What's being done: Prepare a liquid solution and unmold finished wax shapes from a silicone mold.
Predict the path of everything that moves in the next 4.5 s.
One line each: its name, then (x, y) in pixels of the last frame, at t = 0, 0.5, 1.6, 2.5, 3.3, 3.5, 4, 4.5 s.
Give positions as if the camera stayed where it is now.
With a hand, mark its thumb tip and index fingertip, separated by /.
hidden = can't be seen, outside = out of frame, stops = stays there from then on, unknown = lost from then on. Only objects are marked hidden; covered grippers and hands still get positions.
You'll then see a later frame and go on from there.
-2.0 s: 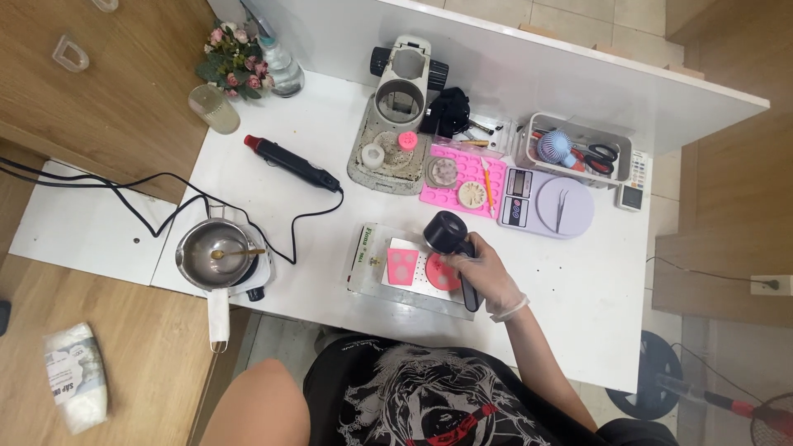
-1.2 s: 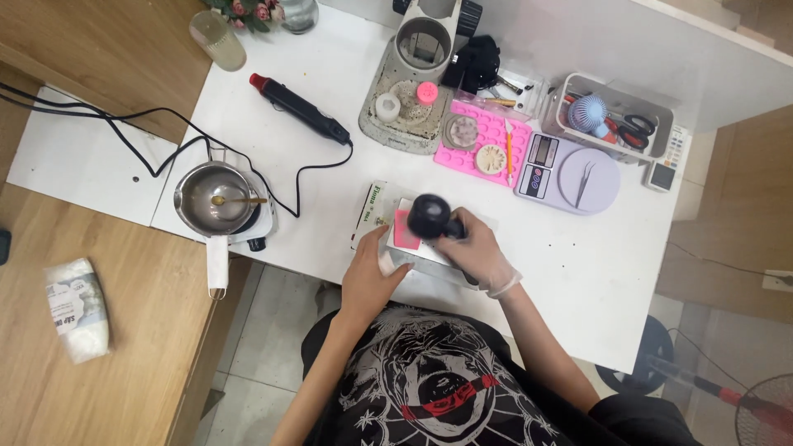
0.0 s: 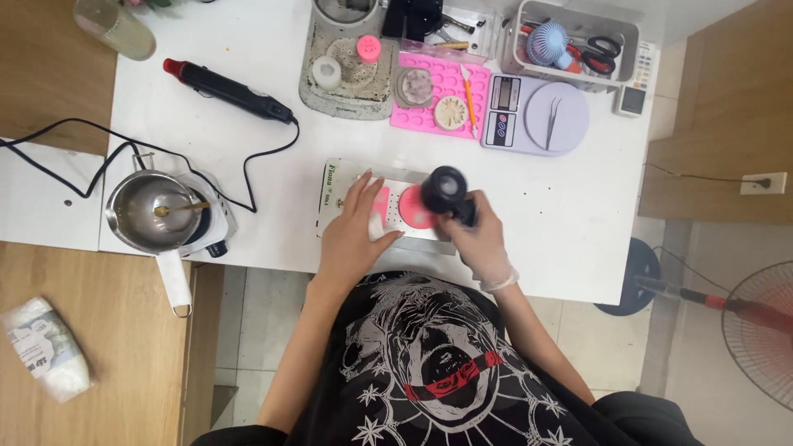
black handheld fan: (451, 198) (492, 202) (428, 186) (347, 175) (356, 174) (394, 180) stops
pink four-sided silicone mold: (380, 207) (379, 206) (358, 209) (315, 187) (362, 153) (379, 152) (425, 166) (427, 163)
crumpled white tissue: (375, 227) (373, 231) (341, 223) (288, 206) (334, 183) (344, 179) (387, 187) (365, 183)
large white wax flower: hidden hidden (338, 198) (272, 163) (294, 112) (314, 100) (359, 118) (402, 134)
medium white wax flower: hidden hidden (349, 204) (303, 184) (348, 150) (365, 146) (415, 159) (419, 153)
small white wax flower: hidden hidden (363, 198) (317, 174) (366, 137) (387, 133) (437, 152) (441, 148)
left hand: (401, 235)/(379, 180) (382, 245)/(381, 187) (354, 236)/(342, 193) (324, 213)/(296, 173) (374, 187)/(340, 134) (390, 189)/(362, 129) (421, 205)/(407, 134) (406, 185)/(403, 161)
right hand: (443, 218)/(453, 209) (460, 226)/(475, 222) (441, 215)/(449, 204) (394, 218)/(399, 191) (395, 231)/(398, 178) (440, 176)/(434, 172) (428, 179)/(436, 176) (437, 168)/(438, 174)

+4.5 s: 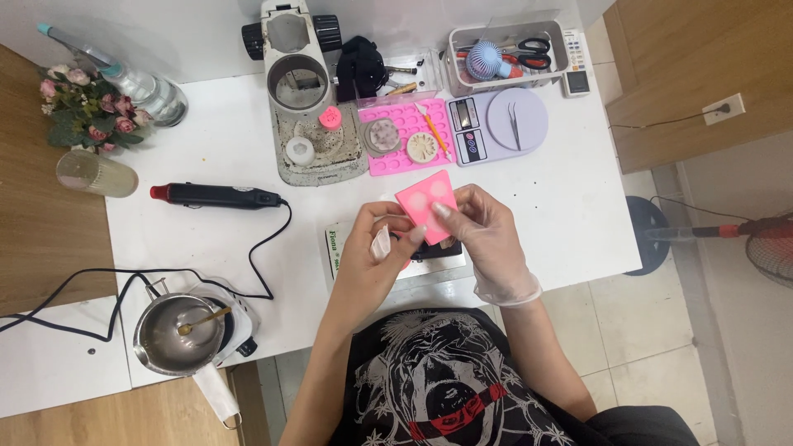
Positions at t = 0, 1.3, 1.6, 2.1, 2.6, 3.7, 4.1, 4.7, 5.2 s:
pink four-sided silicone mold: (430, 207) (426, 226) (419, 220) (405, 218) (415, 248) (396, 221) stops
crumpled white tissue: (380, 244) hidden hidden (387, 278) (369, 248) hidden hidden hidden hidden
large white wax flower: (439, 222) (439, 235) (431, 223) (419, 212) (420, 240) (395, 211) stops
medium white wax flower: (419, 201) (408, 234) (401, 233) (393, 231) (410, 266) (391, 241) hidden hidden hidden
small white wax flower: (437, 190) (419, 209) (403, 208) (386, 208) (394, 254) hidden hidden hidden hidden
left hand: (419, 234)/(407, 212) (389, 219)/(411, 225) (388, 210)/(407, 224) (370, 215)/(394, 208) (400, 222)/(408, 238) (371, 205)/(383, 221) (369, 205)/(379, 209) (373, 205)/(382, 205) (382, 203)/(389, 210)
right hand: (439, 208)/(442, 212) (443, 200)/(439, 216) (441, 179)/(425, 197) (440, 191)/(427, 206) (428, 215)/(430, 227) (422, 213)/(416, 184) (397, 233)/(401, 188) (395, 225)/(402, 183) (402, 220)/(402, 185)

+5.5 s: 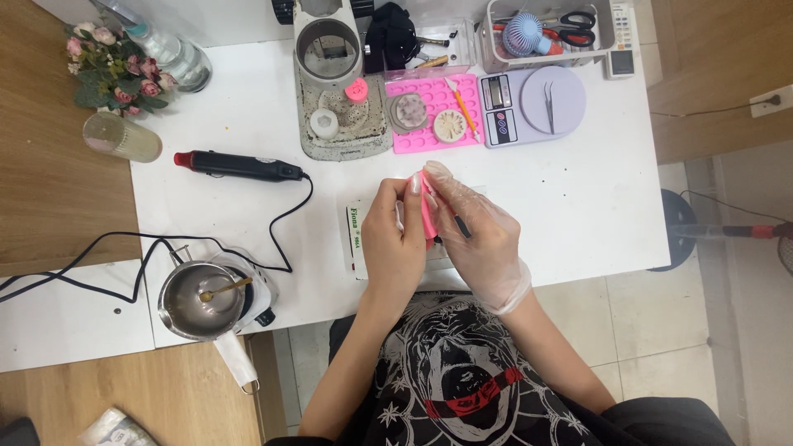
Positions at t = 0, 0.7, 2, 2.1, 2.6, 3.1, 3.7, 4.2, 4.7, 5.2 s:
pink four-sided silicone mold: (428, 206) (426, 206) (443, 219) (443, 222) (432, 202) (422, 200) (422, 195) (425, 190) (428, 198) (466, 207)
large white wax flower: hidden hidden (437, 216) (436, 219) (422, 207) (431, 194) (448, 181) (491, 160) (587, 129) (583, 117)
medium white wax flower: hidden hidden (461, 234) (461, 237) hidden hidden hidden (431, 180) (432, 185) (467, 191)
small white wax flower: hidden hidden hidden hidden hidden hidden hidden (438, 197) (443, 201) (481, 207)
left hand: (417, 184)/(421, 195) (416, 184)/(415, 199) (422, 193)/(431, 209) (419, 193)/(432, 205) (400, 184)/(411, 211) (405, 182)/(419, 204) (397, 180)/(405, 205) (394, 181)/(404, 204) (393, 195)/(412, 216) (435, 209)/(454, 231)
right hand: (435, 201)/(436, 170) (438, 200)/(435, 169) (460, 200)/(442, 185) (457, 202)/(442, 187) (448, 205)/(444, 183) (437, 205)/(436, 178) (479, 174)/(451, 161) (509, 165)/(495, 145) (592, 127)/(590, 120) (587, 114)/(585, 111)

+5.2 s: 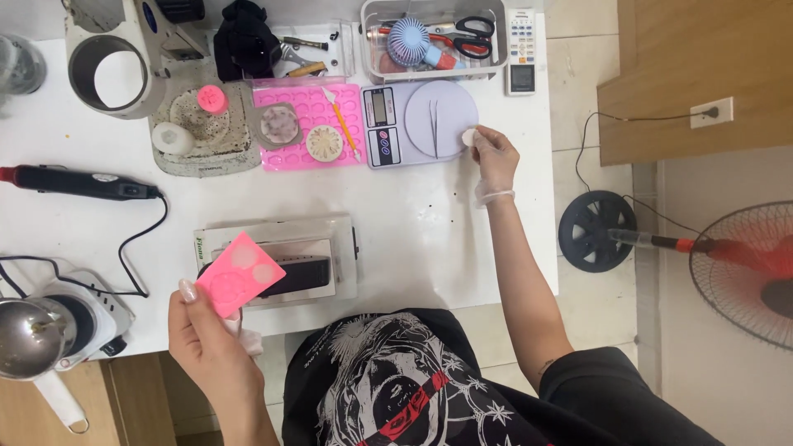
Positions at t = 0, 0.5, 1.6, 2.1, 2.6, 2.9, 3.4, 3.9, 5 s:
pink four-sided silicone mold: (239, 275) (264, 274) (247, 293) (251, 317) (269, 330) (240, 304) (245, 308) (251, 306) (268, 298)
crumpled white tissue: (245, 337) (275, 339) (218, 326) (203, 327) (217, 332) (206, 312) (207, 318) hidden (255, 304)
large white wax flower: (470, 138) (454, 138) (451, 145) stops
medium white wax flower: (244, 256) (272, 256) (227, 294) (225, 323) (241, 332) (200, 310) (207, 317) (210, 309) (231, 294)
small white wax flower: (263, 274) (289, 272) (270, 298) (275, 327) hidden hidden hidden hidden hidden
left hand: (183, 286)/(220, 305) (213, 287)/(251, 302) (203, 292)/(230, 296) (227, 304)/(249, 308) (251, 312)/(265, 312) (225, 280)/(250, 275) (226, 286)/(246, 276) (229, 277)/(252, 274) (241, 242)/(268, 261)
right hand: (476, 134)/(476, 129) (456, 136)/(457, 131) (271, 282)/(264, 251) (276, 307)/(275, 272) (289, 308)/(275, 279) (266, 306)/(216, 301) (256, 317)/(226, 302) (243, 309)/(228, 282) (237, 297)/(246, 268)

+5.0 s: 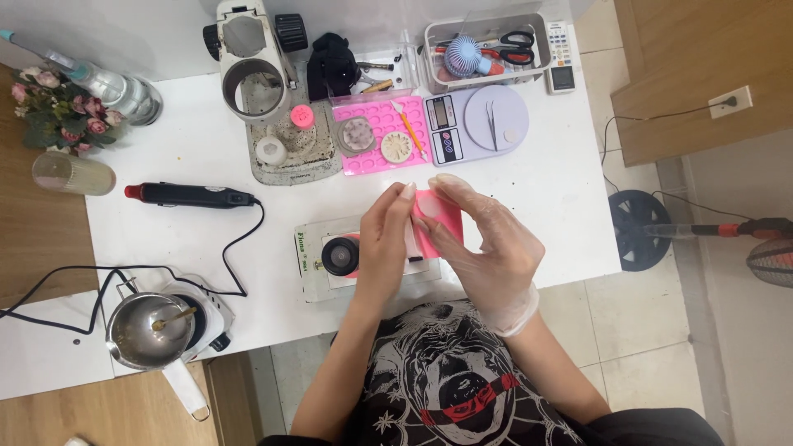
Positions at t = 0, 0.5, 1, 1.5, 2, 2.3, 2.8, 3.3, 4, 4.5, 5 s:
pink four-sided silicone mold: (439, 223) (432, 228) (433, 228) (441, 222) (426, 227) (407, 247) (442, 237) (476, 201) (439, 219) (451, 213) (450, 230)
crumpled white tissue: (411, 242) (405, 244) (411, 241) (419, 236) (403, 252) (393, 279) (428, 269) (459, 246) (387, 261) (403, 238) hidden
medium white wax flower: (430, 206) (426, 210) (432, 205) (449, 198) (507, 170) (527, 135) (516, 122) stops
small white wax flower: hidden hidden hidden hidden (430, 210) (405, 229) (439, 221) (467, 187) (418, 212) (444, 197) (442, 213)
left hand: (403, 187)/(419, 206) (396, 189)/(423, 202) (402, 187)/(425, 208) (416, 187)/(423, 217) (393, 204)/(408, 224) (371, 232)/(389, 235) (407, 222)/(423, 233) (449, 210)/(456, 215) (412, 221)/(420, 215) (429, 206)/(439, 214) (423, 210)/(436, 218)
right hand: (426, 215)/(450, 178) (419, 222)/(443, 186) (434, 212)/(448, 189) (465, 193)/(468, 181) (526, 166)/(520, 162) (540, 129)/(538, 127) (526, 118)/(526, 110) (539, 164)/(535, 154) (474, 186)/(463, 177) (466, 222)/(470, 200) (448, 235)/(468, 194)

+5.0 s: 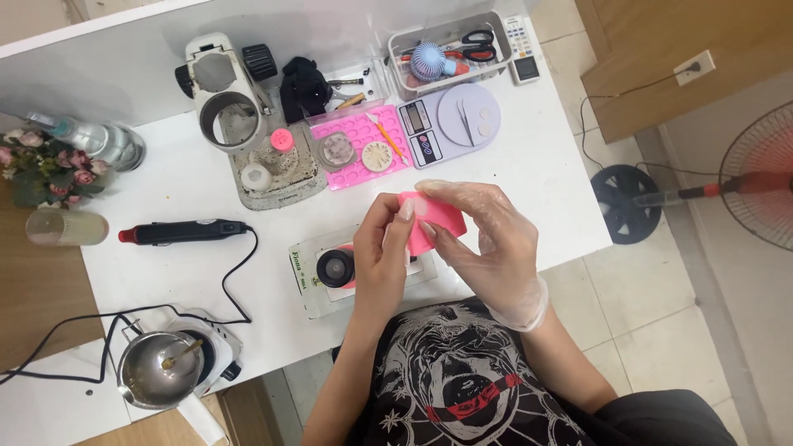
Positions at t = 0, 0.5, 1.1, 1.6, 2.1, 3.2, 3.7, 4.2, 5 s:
pink four-sided silicone mold: (430, 222) (443, 237) (445, 241) (443, 220) (439, 229) (468, 224) (473, 230) (495, 233) (448, 174)
crumpled white tissue: hidden hidden hidden hidden hidden (472, 259) (475, 266) (428, 287) (348, 322)
small white wax flower: (420, 207) (433, 217) (448, 222) (478, 193) (526, 144) (505, 119) (498, 118) stops
left hand: (403, 207)/(416, 213) (409, 207)/(427, 228) (422, 212)/(429, 231) (414, 195)/(421, 224) (406, 214)/(416, 238) (438, 216)/(457, 233) (441, 222)/(459, 246) (462, 223)/(471, 237) (327, 276)/(347, 254)
right hand: (428, 226)/(438, 184) (440, 239)/(455, 202) (452, 235)/(458, 213) (491, 188)/(478, 189) (531, 142)/(526, 150) (513, 111)/(505, 123) (510, 121)/(499, 119) (531, 157)/(512, 165) (468, 175)/(459, 177)

